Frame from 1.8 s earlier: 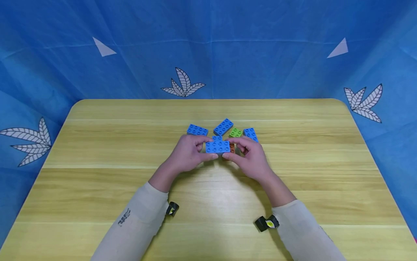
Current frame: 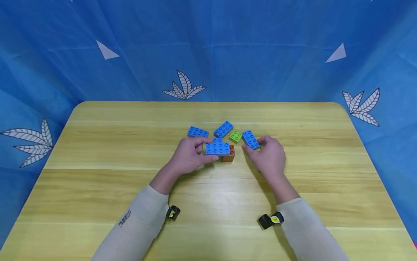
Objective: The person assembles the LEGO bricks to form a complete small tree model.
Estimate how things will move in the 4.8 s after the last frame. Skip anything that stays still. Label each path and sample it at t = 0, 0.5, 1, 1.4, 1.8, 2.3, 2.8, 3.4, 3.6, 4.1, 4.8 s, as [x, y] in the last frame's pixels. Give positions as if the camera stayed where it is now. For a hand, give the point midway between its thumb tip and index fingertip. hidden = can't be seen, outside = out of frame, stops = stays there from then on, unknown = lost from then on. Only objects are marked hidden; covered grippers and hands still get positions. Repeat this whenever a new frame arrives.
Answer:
long blue brick: [251, 140] [252, 140] [251, 138] [247, 141] [244, 147] [243, 150] stops
right hand: [252, 144] [253, 143] [252, 142] [250, 145] [248, 149] [247, 151] [245, 149] [239, 150] [239, 151] [238, 152] [241, 151]

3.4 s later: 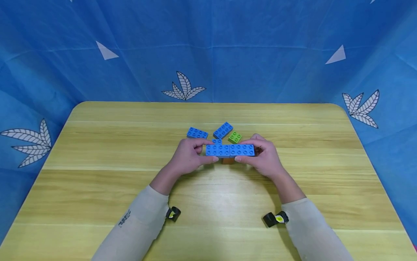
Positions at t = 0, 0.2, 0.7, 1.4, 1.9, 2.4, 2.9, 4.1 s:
left hand: [218, 151] [218, 151] [217, 151] [216, 151] [203, 142] [194, 132] [196, 134] [200, 133]

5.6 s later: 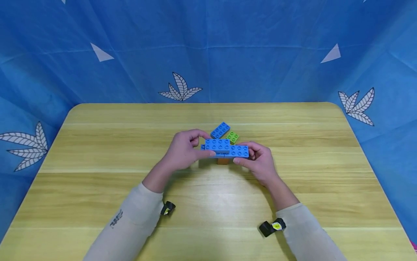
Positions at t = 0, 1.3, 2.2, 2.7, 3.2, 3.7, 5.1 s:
long blue brick: [212, 154] [209, 153] [208, 153] [208, 153] [207, 154] [204, 155] [200, 157]
long blue brick: [238, 152] [239, 152] [239, 151] [239, 151] [238, 151] [235, 154] [231, 157]
long blue brick: [218, 146] [219, 148] [219, 148] [218, 148] [217, 150] [214, 151] [209, 154]
brown brick tree trunk: [223, 161] [222, 161] [222, 162] [222, 161] [221, 162] [219, 164] [215, 166]
small lime green brick: [233, 137] [233, 137] [233, 137] [233, 137] [233, 137] [233, 137] [224, 130]
left hand: [214, 146] [216, 148] [216, 149] [216, 149] [214, 151] [211, 152] [206, 156]
right hand: [237, 152] [231, 149] [230, 149] [228, 150] [235, 144] [237, 141] [219, 144]

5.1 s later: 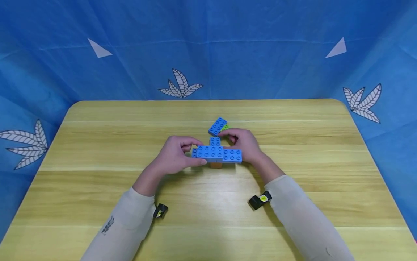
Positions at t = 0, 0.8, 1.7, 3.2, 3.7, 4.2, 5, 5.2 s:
small square blue brick: [215, 141] [221, 133] [235, 132] [231, 147] stops
right hand: [220, 142] [223, 133] [239, 133] [232, 148] stops

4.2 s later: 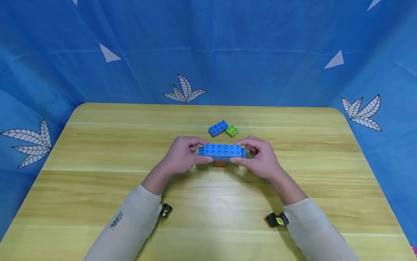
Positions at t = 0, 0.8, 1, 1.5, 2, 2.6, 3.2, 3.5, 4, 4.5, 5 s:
long blue brick: [218, 128] [218, 128] [218, 128] [218, 128] [218, 128] [218, 128] [218, 128] [218, 128] [218, 128] [212, 126] [213, 119]
left hand: [213, 152] [212, 152] [212, 153] [212, 153] [207, 137] [210, 132] [217, 132] [216, 133] [214, 132] [208, 129] [209, 123]

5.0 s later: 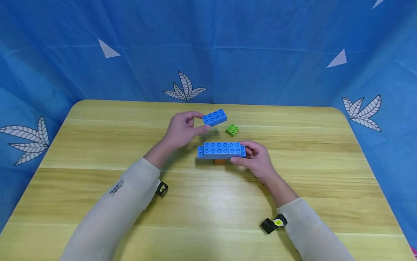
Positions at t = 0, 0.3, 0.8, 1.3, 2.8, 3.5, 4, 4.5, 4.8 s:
long blue brick: [214, 118] [220, 123] [222, 137] [224, 143] stops
left hand: [209, 122] [213, 127] [214, 139] [215, 145] [216, 146] stops
right hand: [233, 152] [234, 152] [233, 152] [233, 152] [235, 147] [233, 148] [233, 148] [245, 134] [242, 129]

